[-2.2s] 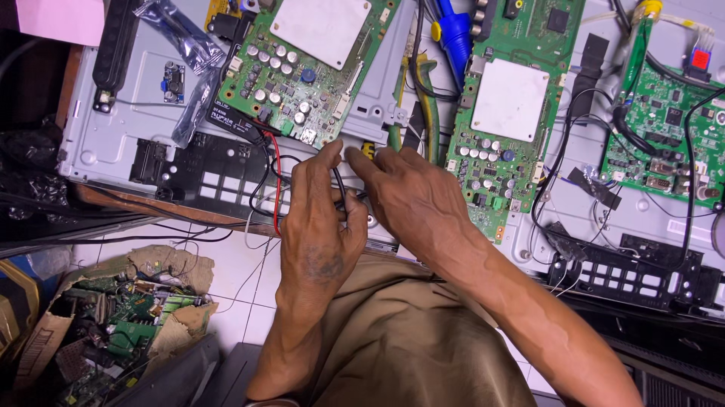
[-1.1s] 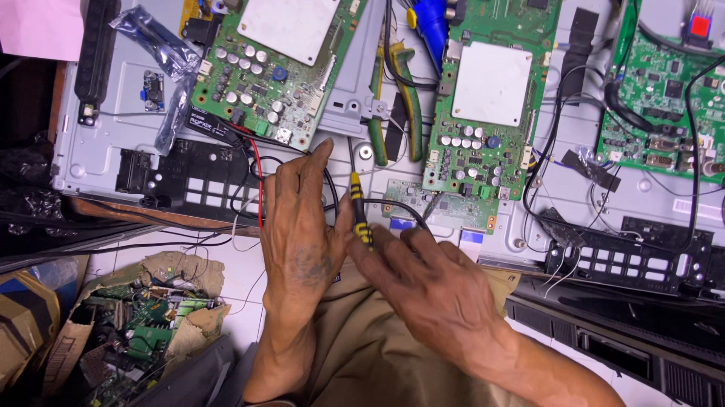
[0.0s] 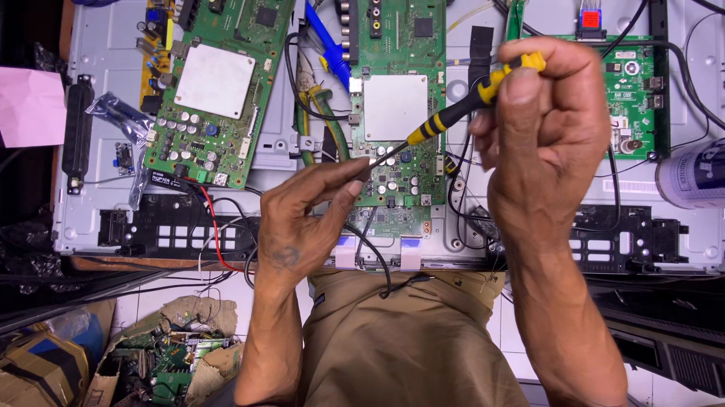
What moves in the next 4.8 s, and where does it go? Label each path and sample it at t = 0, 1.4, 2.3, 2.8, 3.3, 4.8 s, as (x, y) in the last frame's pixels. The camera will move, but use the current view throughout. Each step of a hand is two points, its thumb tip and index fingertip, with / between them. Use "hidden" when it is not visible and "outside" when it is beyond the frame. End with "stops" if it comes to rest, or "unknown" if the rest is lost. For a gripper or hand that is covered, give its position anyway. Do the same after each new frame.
yellow and black screwdriver: (453, 114) (489, 100) (475, 99) (480, 99) stops
left hand: (356, 186)/(363, 163) (396, 171)/(399, 166) stops
right hand: (521, 73)/(513, 56) (429, 140)/(426, 145) (426, 141)/(424, 148) (428, 140)/(427, 147) (428, 141)/(426, 148) (430, 146)/(427, 150)

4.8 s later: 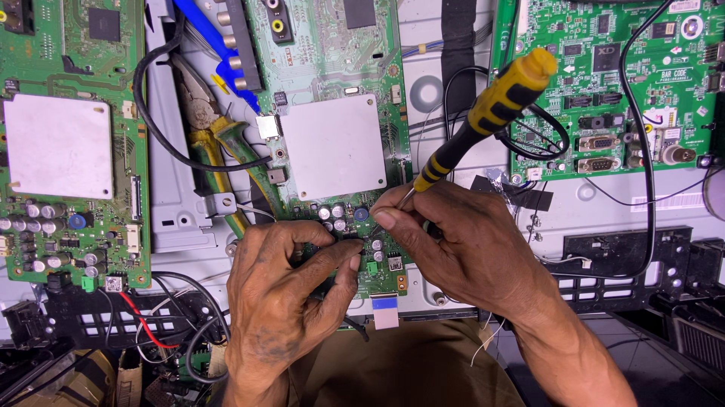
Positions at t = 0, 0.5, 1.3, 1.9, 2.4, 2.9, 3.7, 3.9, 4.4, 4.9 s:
left hand: (350, 253)/(356, 242) (352, 254)/(357, 243) (352, 255)/(359, 243) (351, 256)/(359, 243) (353, 255)/(358, 242) (352, 253)/(355, 241) (350, 252)/(356, 243) (350, 253)/(356, 244) (351, 252)/(342, 237) (352, 254)/(341, 236)

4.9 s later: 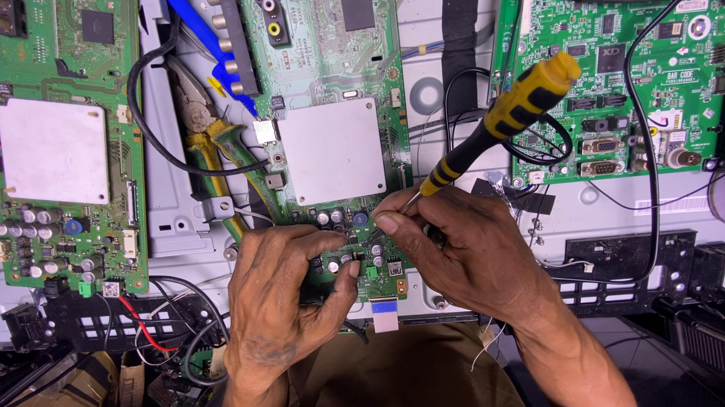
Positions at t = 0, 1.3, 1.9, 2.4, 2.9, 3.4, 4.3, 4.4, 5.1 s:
yellow and black screwdriver: (466, 151) (308, 203) (243, 280) (226, 308) (299, 345) outside (228, 392) (238, 389) (243, 373)
soldering iron with clear handle and yellow collar: (509, 23) (509, 23) (509, 23) outside (545, 109) (645, 134) (619, 71) (668, 75) (581, 155)
left hand: (351, 259)/(339, 242) (360, 294)/(337, 250) (349, 275)/(339, 260) (338, 302)/(334, 282) (394, 324)/(389, 302) (283, 385)/(288, 362) (310, 323)/(313, 300) (312, 321)/(316, 301) (318, 310)/(324, 293)
right hand: (386, 223)/(385, 220) (364, 267)/(370, 269) (490, 279)/(473, 210) outside (524, 165)/(561, 100) (597, 156)/outside (600, 93)/(632, 69) (647, 104)/(710, 85) (545, 164)/(534, 175)

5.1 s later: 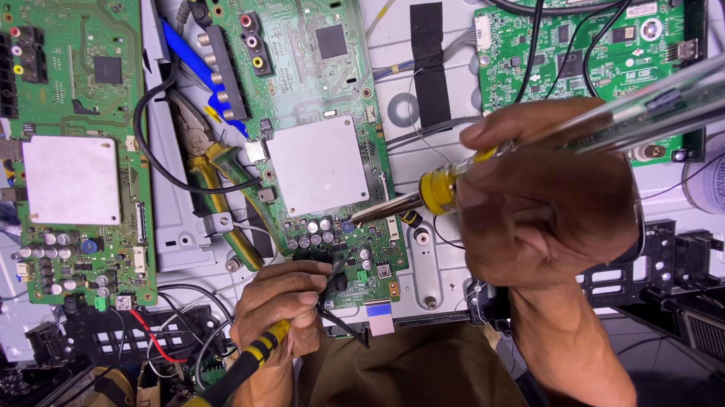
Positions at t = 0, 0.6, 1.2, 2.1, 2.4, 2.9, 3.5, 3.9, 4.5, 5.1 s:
yellow and black screwdriver: (236, 375) (237, 364) (271, 365) (254, 376) (255, 375) (236, 375) (215, 373) (217, 369) (222, 364) (219, 357)
soldering iron with clear handle and yellow collar: (521, 156) (506, 162) (501, 157) (504, 157) (504, 156) (506, 156) (497, 156) (493, 155) (499, 161) (503, 169)
left hand: (306, 315)/(312, 298) (299, 314)/(306, 298) (313, 322)/(314, 316) (314, 321)/(315, 306) (310, 322)/(316, 304) (303, 317)/(306, 306) (289, 318)/(295, 309) (294, 313)/(300, 307) (294, 311)/(299, 300) (296, 302)/(300, 292)
right hand: (484, 167)/(480, 177) (465, 184)/(468, 191) (462, 178)/(460, 203) (457, 181)/(454, 203) (457, 185)/(453, 204) (459, 186)/(456, 206) (446, 184)/(452, 189) (446, 189)/(451, 190) (453, 192)/(451, 202) (459, 198)/(449, 197)

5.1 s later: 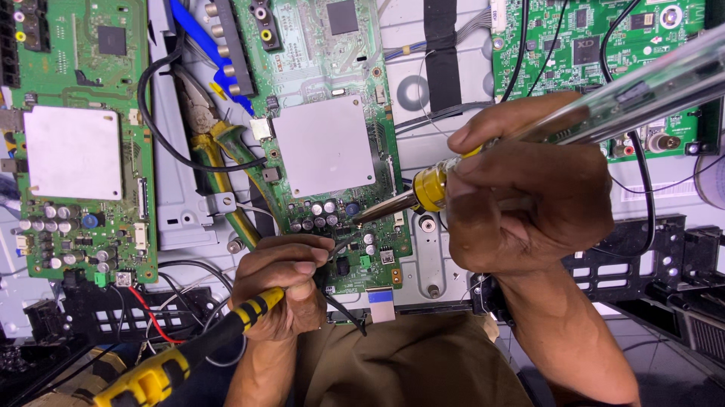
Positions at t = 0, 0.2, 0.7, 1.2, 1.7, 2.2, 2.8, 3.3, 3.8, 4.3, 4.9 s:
yellow and black screwdriver: (221, 331) (211, 331) (221, 316) (228, 314) (229, 306) (232, 307) (233, 306) (234, 306) (245, 305) stops
soldering iron with clear handle and yellow collar: (521, 144) (525, 148) (542, 160) (524, 165) (517, 167) (521, 164) (521, 165) (548, 161) (526, 161) stops
right hand: (476, 171)/(464, 172) (478, 169)/(470, 171) (477, 188)/(479, 182) (466, 184)/(470, 188) (465, 184)/(468, 191) (465, 183)/(471, 188) (464, 187)/(471, 188) (488, 187)/(491, 190) (474, 181)/(476, 189) stops

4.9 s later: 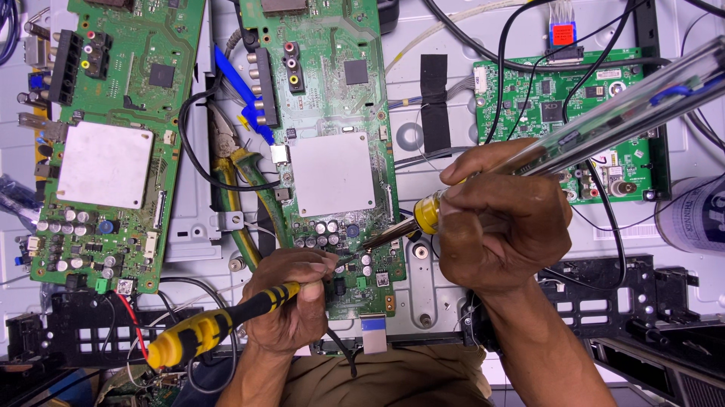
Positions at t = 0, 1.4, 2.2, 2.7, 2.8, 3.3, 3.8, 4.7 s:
right hand: (460, 191)/(464, 197) (453, 189)/(452, 197) stops

